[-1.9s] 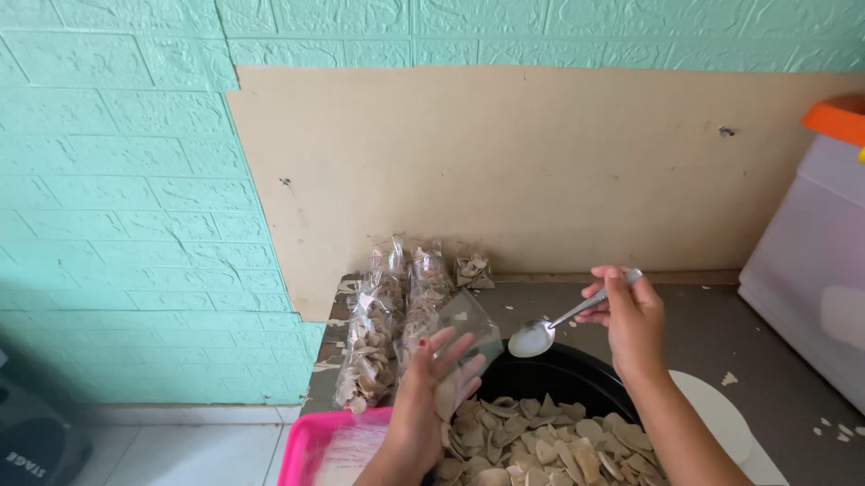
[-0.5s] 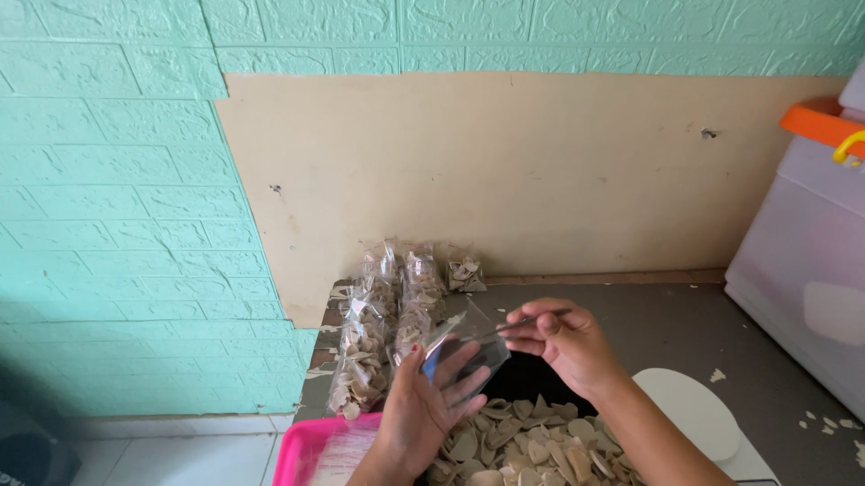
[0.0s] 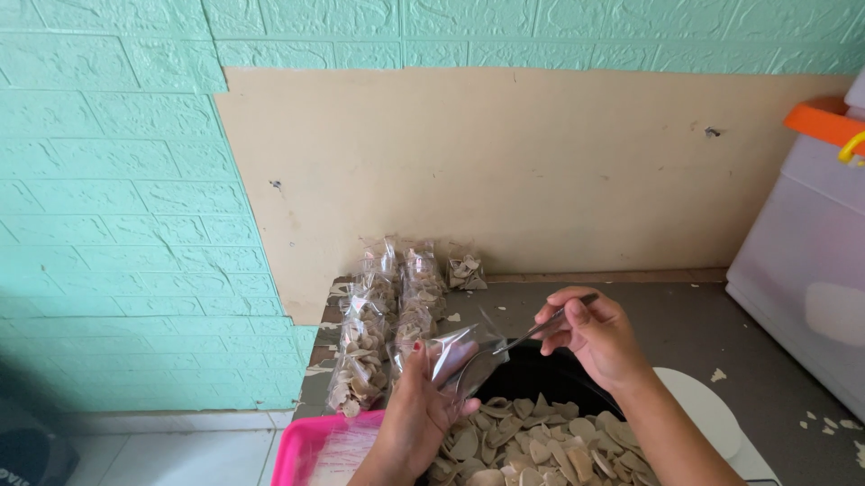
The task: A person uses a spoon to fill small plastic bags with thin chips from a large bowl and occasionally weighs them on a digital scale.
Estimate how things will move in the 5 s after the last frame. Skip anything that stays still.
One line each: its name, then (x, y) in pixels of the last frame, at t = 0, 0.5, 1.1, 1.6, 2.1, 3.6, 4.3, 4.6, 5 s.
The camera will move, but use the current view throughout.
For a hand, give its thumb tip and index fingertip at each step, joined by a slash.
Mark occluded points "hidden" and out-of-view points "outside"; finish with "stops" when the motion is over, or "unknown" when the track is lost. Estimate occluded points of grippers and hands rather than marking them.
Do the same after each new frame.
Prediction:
metal spoon: (514, 344) (517, 341) (533, 312) (507, 344) (492, 364) (502, 372) (565, 348) (558, 323) (560, 301)
small clear plastic bag: (462, 359) (465, 355) (464, 356) (454, 348) (454, 357) (451, 351) (458, 356) (472, 364) (477, 373)
left hand: (419, 346)/(454, 339) (419, 347)/(464, 343) (413, 351)/(446, 344) (403, 348)/(439, 342) (405, 349)/(440, 347) (399, 351)/(436, 343) (414, 351)/(455, 341) (428, 350)/(468, 345) (428, 345)/(473, 349)
right hand: (569, 309)/(552, 306) (575, 305)/(558, 297) (587, 295)/(575, 284) (522, 322)/(508, 320) (495, 348)/(482, 348) (521, 330)/(510, 338) (577, 294)/(561, 296) (596, 278)/(579, 276) (619, 276)/(605, 270)

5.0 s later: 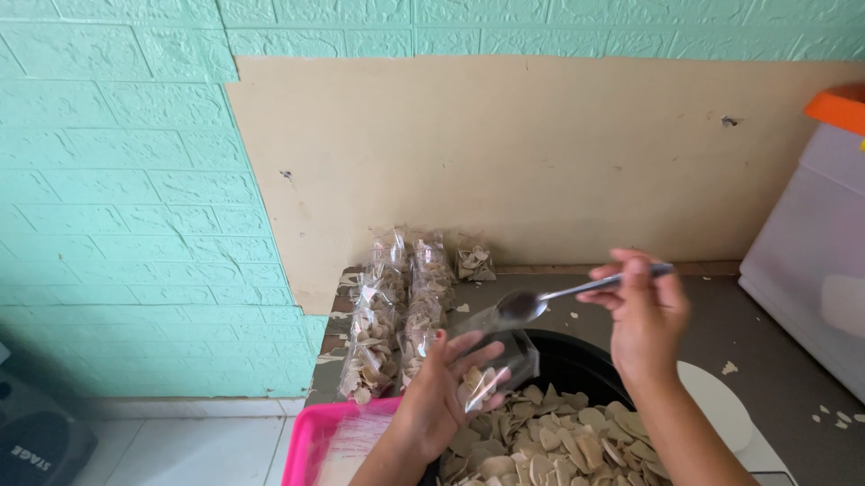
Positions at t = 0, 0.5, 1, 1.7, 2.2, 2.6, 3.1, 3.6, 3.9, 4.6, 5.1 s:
metal spoon: (570, 292) (528, 346) (515, 360) (513, 351) (515, 365) (506, 363) (510, 357) (565, 337) (575, 313) (547, 340) (513, 362)
small clear plastic bag: (487, 362) (461, 345) (460, 349) (464, 350) (463, 350) (463, 350) (457, 349) (465, 349) stops
left hand: (438, 334)/(483, 338) (414, 336)/(455, 328) (414, 338)/(454, 331) (416, 338)/(456, 332) (416, 338)/(455, 333) (416, 338)/(455, 332) (404, 339)/(445, 327) (418, 337)/(457, 329) (432, 336)/(468, 329) (412, 335)/(459, 330) (417, 339)/(459, 331)
right hand: (632, 266)/(617, 260) (531, 316)/(520, 317) (519, 333)/(506, 335) (523, 321)/(513, 330) (527, 322)/(516, 338) (526, 323)/(513, 335) (535, 318)/(523, 325) (584, 289)/(567, 288) (613, 269)/(596, 267) (556, 296)/(543, 298) (519, 323)/(510, 337)

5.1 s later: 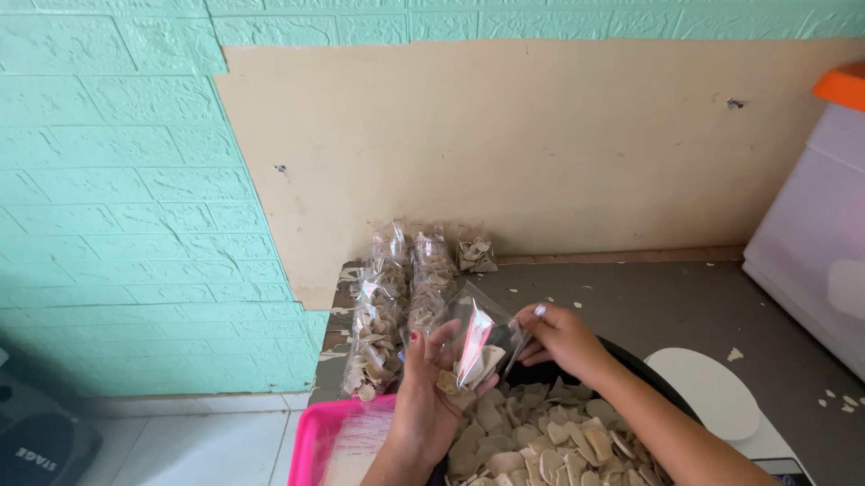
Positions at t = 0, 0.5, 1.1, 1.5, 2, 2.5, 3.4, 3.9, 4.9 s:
metal spoon: (515, 355) (512, 364) (511, 374) (503, 377) (508, 359) (543, 338) (511, 253) (551, 319) (508, 355)
small clear plastic bag: (470, 347) (469, 347) (468, 347) (467, 347) (464, 346) (452, 341) stops
left hand: (418, 335)/(460, 326) (416, 337)/(457, 324) (415, 337)/(455, 327) (415, 336)/(455, 327) (412, 335)/(451, 326) (399, 334)/(442, 316) (396, 327)/(444, 310) (403, 329)/(434, 300) (412, 333)/(435, 316)
right hand: (521, 315)/(511, 329) (522, 325)/(511, 334) (511, 337)/(501, 351) (508, 341)/(497, 352) (527, 316)/(513, 328) (554, 301)/(539, 308) (548, 203)/(530, 208) (562, 274)/(548, 275) (512, 320)/(502, 318)

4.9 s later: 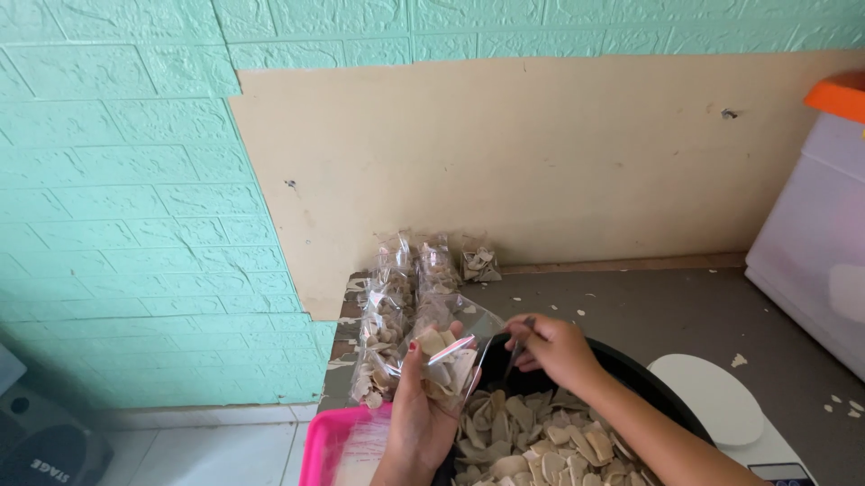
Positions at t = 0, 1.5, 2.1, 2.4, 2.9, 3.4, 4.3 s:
metal spoon: (511, 364) (511, 372) (528, 359) (558, 341) (558, 306) (555, 315) (495, 375)
small clear plastic bag: (451, 351) (454, 358) (440, 354) (458, 355) (485, 369) (461, 345) (475, 333)
left hand: (416, 343)/(438, 327) (420, 355)/(438, 339) (405, 351)/(435, 330) (426, 348)/(448, 329) (449, 351)/(482, 342) (424, 333)/(451, 319) (447, 322)/(463, 312)
right hand: (514, 329)/(505, 328) (527, 329)/(517, 334) (542, 312)/(528, 320) (569, 290)/(555, 295) (594, 266)/(580, 266) (578, 271)/(565, 274) (489, 332)/(482, 346)

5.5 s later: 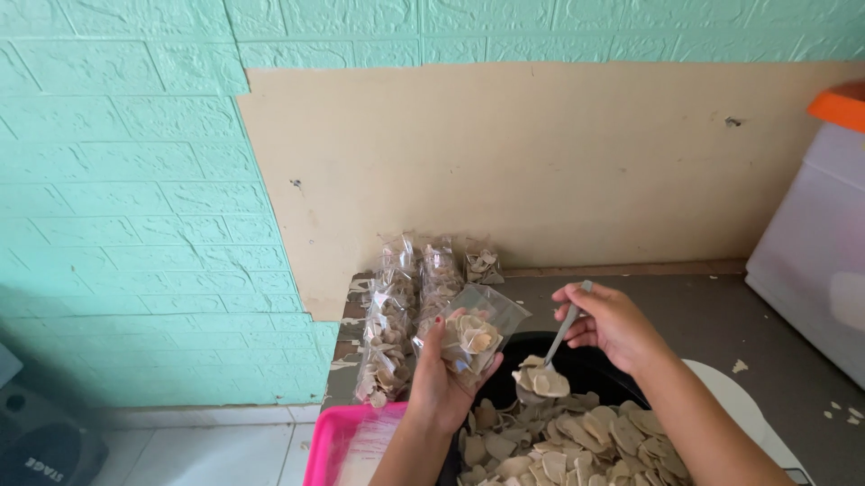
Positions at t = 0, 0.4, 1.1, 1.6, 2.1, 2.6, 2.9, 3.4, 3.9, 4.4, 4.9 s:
metal spoon: (557, 342) (562, 265) (594, 284) (545, 346) (522, 367) (527, 360) (535, 347) (512, 370) (518, 372) (514, 375) (509, 377)
right hand: (567, 291)/(554, 301) (593, 213)/(580, 224) (628, 222)/(611, 229) (536, 317)/(522, 316) (517, 336)/(512, 352) (527, 318)/(521, 335) (536, 311)/(527, 323) (512, 329)/(513, 351) (522, 323)/(515, 339) stops

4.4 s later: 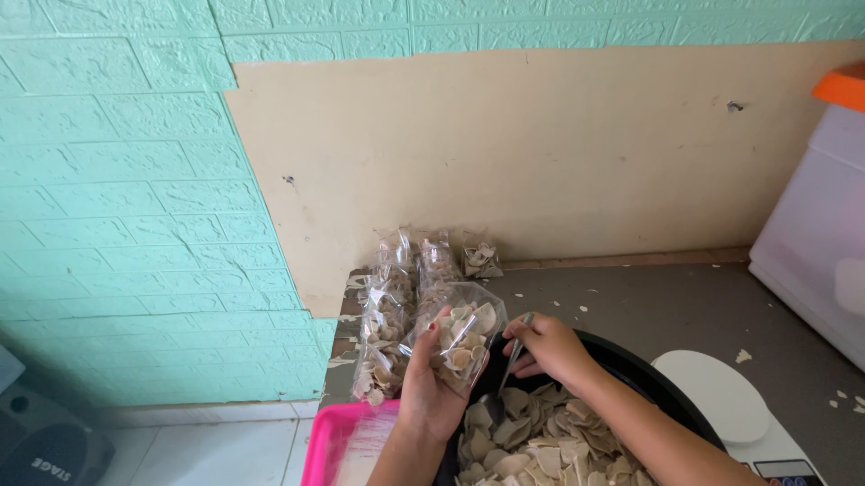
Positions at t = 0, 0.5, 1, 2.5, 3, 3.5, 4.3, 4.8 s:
metal spoon: (507, 370) (501, 372) (538, 349) (514, 253) (553, 309) (589, 361) (588, 356) (569, 362)
small clear plastic bag: (461, 337) (460, 338) (459, 338) (461, 342) (460, 344) (488, 363) (488, 362) (479, 352)
left hand: (438, 327)/(449, 307) (435, 327)/(448, 307) (434, 327)/(446, 306) (426, 328)/(455, 300) (421, 325)/(467, 313) (452, 331)/(496, 327) (453, 334)/(479, 323) (442, 331)/(477, 320)
right hand: (512, 322)/(505, 338) (516, 321)/(506, 337) (541, 301)/(528, 313) (546, 201)/(532, 204) (495, 305)/(486, 292) (510, 304)/(503, 324) (508, 306)/(522, 329) (499, 289)/(497, 300)

